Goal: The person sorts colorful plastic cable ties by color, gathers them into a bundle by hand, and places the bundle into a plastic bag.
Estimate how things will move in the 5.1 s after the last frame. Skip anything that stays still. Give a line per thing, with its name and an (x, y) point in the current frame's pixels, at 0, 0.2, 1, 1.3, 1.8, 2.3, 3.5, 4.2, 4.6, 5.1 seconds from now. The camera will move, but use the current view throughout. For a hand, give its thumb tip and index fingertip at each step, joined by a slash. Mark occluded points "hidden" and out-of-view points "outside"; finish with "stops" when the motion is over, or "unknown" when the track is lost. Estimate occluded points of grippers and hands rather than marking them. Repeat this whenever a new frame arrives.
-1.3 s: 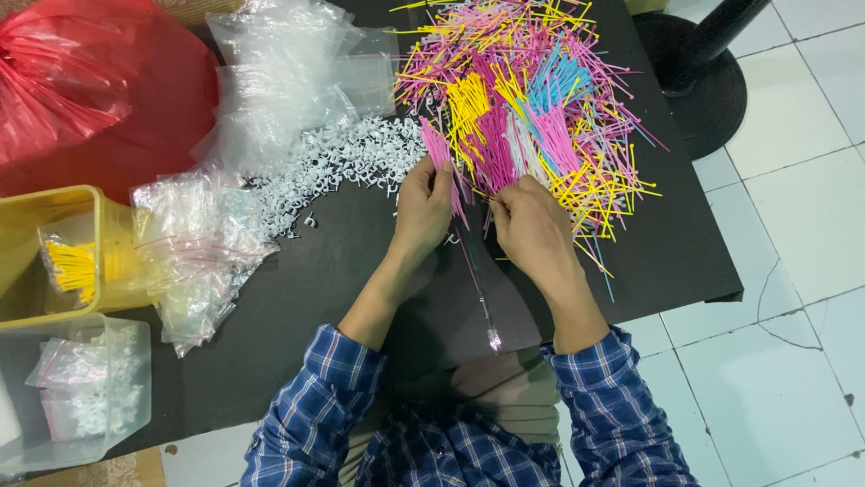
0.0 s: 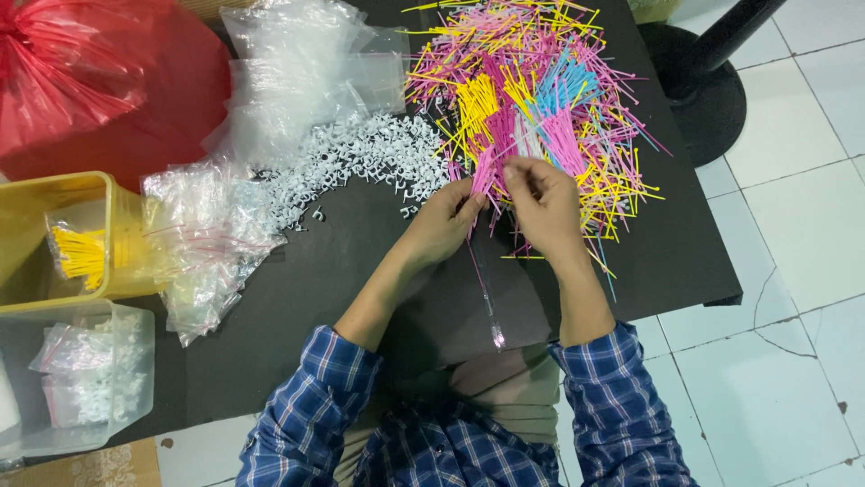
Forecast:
bundle of pink cable ties: (482, 181) (483, 180) (473, 188) (410, 216) (363, 245) (361, 248) (369, 244) (364, 249) stops
left hand: (479, 192)/(485, 211) (479, 197)/(488, 217) (467, 205)/(480, 219) (410, 233)/(425, 242) (355, 267)/(340, 268) (362, 282)/(357, 267) (372, 287)/(369, 270) (360, 269)/(356, 269) (356, 269)/(353, 268) (347, 270)/(346, 268)
right hand: (507, 171)/(504, 164) (495, 176)/(494, 175) (491, 212)/(493, 219) (430, 234)/(431, 222) (391, 260)/(394, 246) (381, 274)/(382, 272) (379, 266)/(384, 268) (392, 259)/(380, 248) (387, 266)/(380, 250) (377, 277)/(371, 261)

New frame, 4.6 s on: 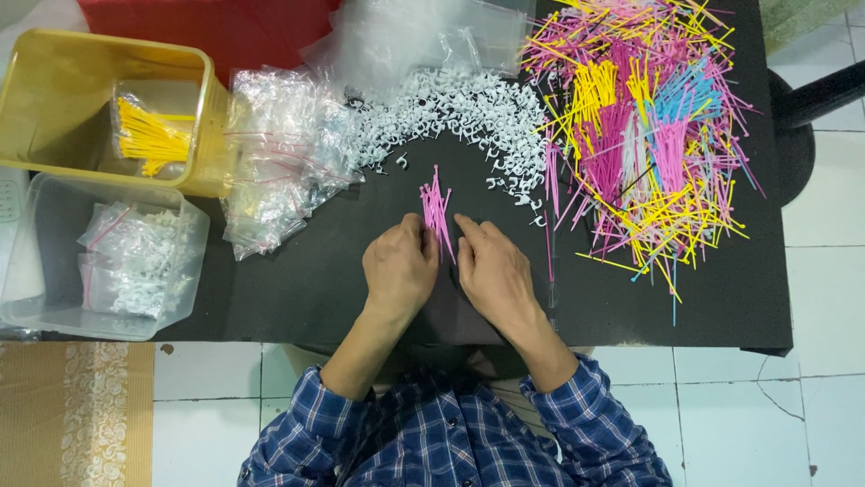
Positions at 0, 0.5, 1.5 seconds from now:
right hand: (466, 240)/(458, 220) (452, 248)/(446, 229) (452, 247)/(437, 235)

